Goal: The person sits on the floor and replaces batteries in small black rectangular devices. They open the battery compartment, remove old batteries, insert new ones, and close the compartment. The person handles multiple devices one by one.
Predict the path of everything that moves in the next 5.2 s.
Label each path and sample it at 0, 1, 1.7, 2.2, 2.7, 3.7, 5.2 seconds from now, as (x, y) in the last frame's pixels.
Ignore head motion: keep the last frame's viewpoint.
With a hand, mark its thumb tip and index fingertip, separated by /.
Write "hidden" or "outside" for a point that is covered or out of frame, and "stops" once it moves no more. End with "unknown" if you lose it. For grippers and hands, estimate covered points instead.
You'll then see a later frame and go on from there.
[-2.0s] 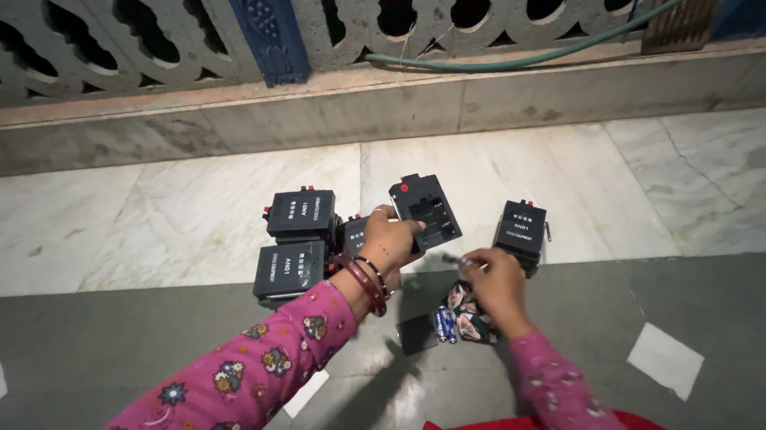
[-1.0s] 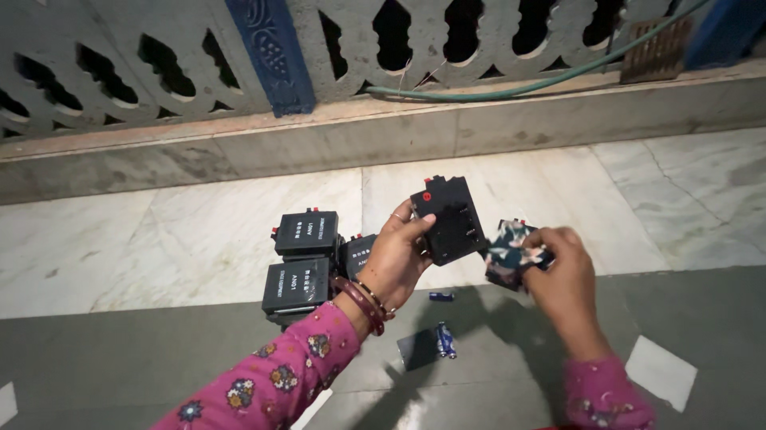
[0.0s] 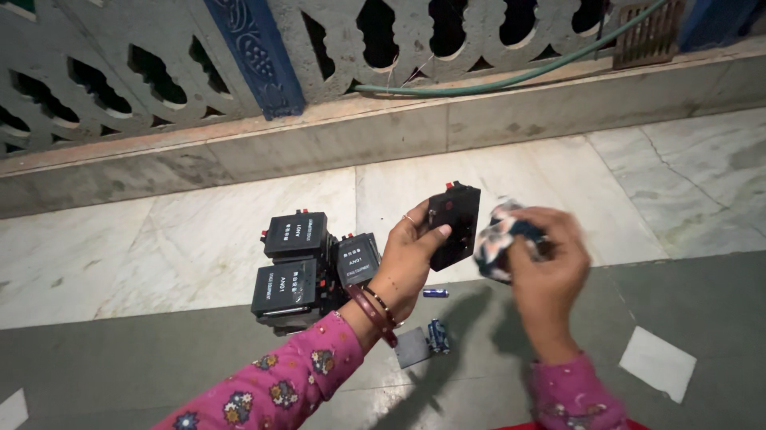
black device with open battery compartment: (454, 225) (455, 235) (458, 223) (461, 205) (463, 220) (446, 238) (421, 241)
dark floral cloth: (503, 240) (505, 265) (511, 249) (487, 268) (515, 249) (495, 314) (510, 322)
left hand: (447, 229)/(451, 199) (433, 225)/(452, 218) (443, 227)/(450, 228) (434, 208)/(444, 203) (437, 215)/(448, 226) (433, 242)/(431, 245) (408, 245)/(411, 249)
right hand: (516, 238)/(514, 216) (519, 258)/(508, 241) (517, 241)/(520, 227) (523, 245)/(499, 237) (507, 232)/(521, 213) (493, 309)/(492, 290) (512, 238)/(502, 228)

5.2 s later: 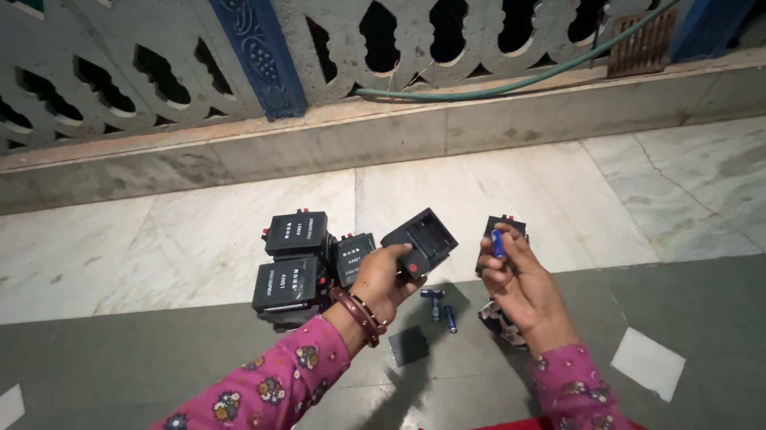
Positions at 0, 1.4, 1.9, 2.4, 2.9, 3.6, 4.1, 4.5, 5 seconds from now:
black device with open battery compartment: (420, 242) (450, 238) (447, 242) (441, 244) (438, 252) (418, 248) (421, 244) (432, 244) (440, 250)
blue AA battery: (498, 244) (449, 239) (447, 243) (440, 244) (436, 248) (414, 248) (419, 244) (428, 246) (440, 250)
blue AA battery: (451, 318) (451, 318) (451, 318) (451, 318) (451, 318) (467, 271) (477, 239) stops
left hand: (408, 246)/(411, 250) (430, 245)/(431, 242) (426, 249)/(429, 239) (442, 248)/(438, 241) (440, 257)/(429, 243) (412, 248)/(406, 249) (415, 250)/(409, 240) (426, 250)/(418, 247) (440, 256)/(434, 245)
right hand: (508, 239)/(499, 229) (451, 258)/(457, 245) (444, 266)/(455, 260) (452, 262)/(455, 248) (478, 247)/(490, 230) (457, 313)/(453, 294) (490, 249)/(484, 233) (492, 241)/(492, 230) (480, 244)/(495, 232)

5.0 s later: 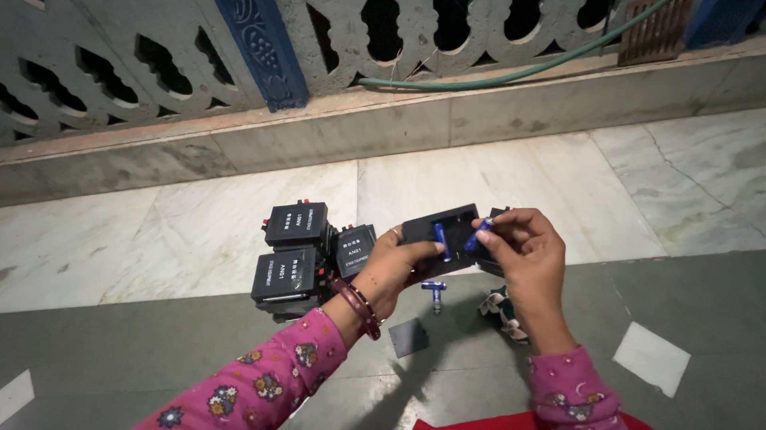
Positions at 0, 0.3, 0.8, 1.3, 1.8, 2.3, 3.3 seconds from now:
black device with open battery compartment: (440, 240) (446, 245) (443, 248) (439, 249) (443, 241) (441, 252) (412, 239)
blue AA battery: (440, 240) (447, 245) (445, 247) (448, 247) (446, 240) (442, 252) (411, 239)
blue AA battery: (478, 235) (469, 238) (455, 242) (457, 245) (455, 238) (451, 250) (418, 235)
left hand: (440, 246)/(435, 235) (444, 252)/(439, 239) (445, 252)/(439, 242) (447, 255)/(440, 241) (441, 250)/(432, 237) (440, 262)/(432, 242) (406, 242)/(400, 237)
right hand: (482, 234)/(497, 222) (472, 239)/(483, 228) (453, 247)/(459, 229) (458, 249)/(463, 233) (463, 241)/(476, 217) (455, 253)/(471, 218) (443, 292)/(433, 283)

